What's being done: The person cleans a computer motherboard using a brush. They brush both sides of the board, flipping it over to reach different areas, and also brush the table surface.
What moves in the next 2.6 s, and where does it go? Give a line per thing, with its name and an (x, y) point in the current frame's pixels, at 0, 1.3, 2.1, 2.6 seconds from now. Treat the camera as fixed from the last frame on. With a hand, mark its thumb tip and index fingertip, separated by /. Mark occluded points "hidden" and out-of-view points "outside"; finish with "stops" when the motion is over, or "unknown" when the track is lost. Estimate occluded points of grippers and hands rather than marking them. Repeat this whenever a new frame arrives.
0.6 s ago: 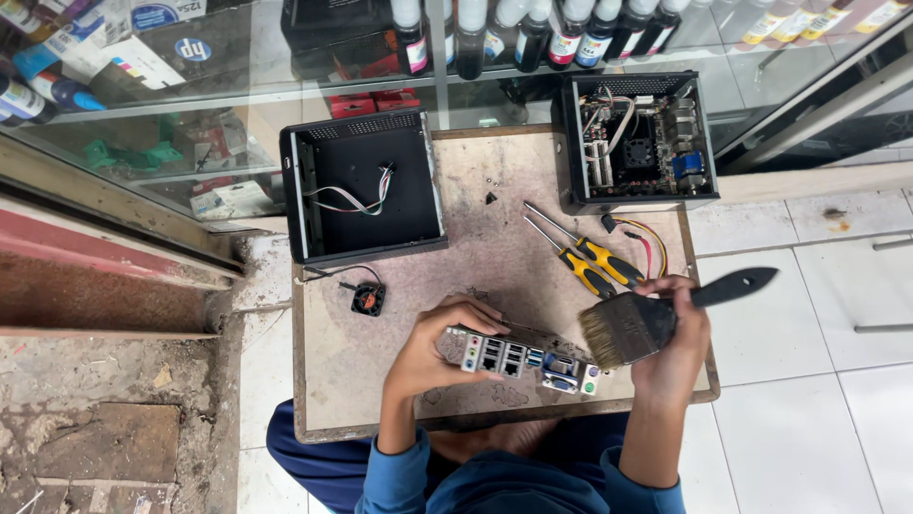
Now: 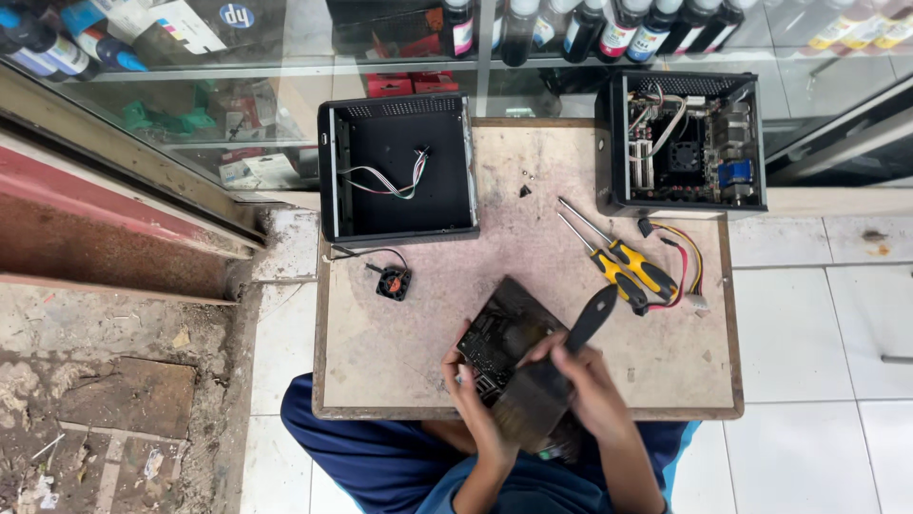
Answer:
black-handled paintbrush: (553, 371) (624, 277) (528, 391) (649, 350)
left hand: (466, 376)/(467, 345) (435, 327)/(446, 321) (435, 335)/(452, 347) (441, 334)/(450, 334)
right hand: (562, 350)/(549, 359) (593, 275)/(594, 266) (527, 391)/(515, 368) (620, 352)/(617, 335)

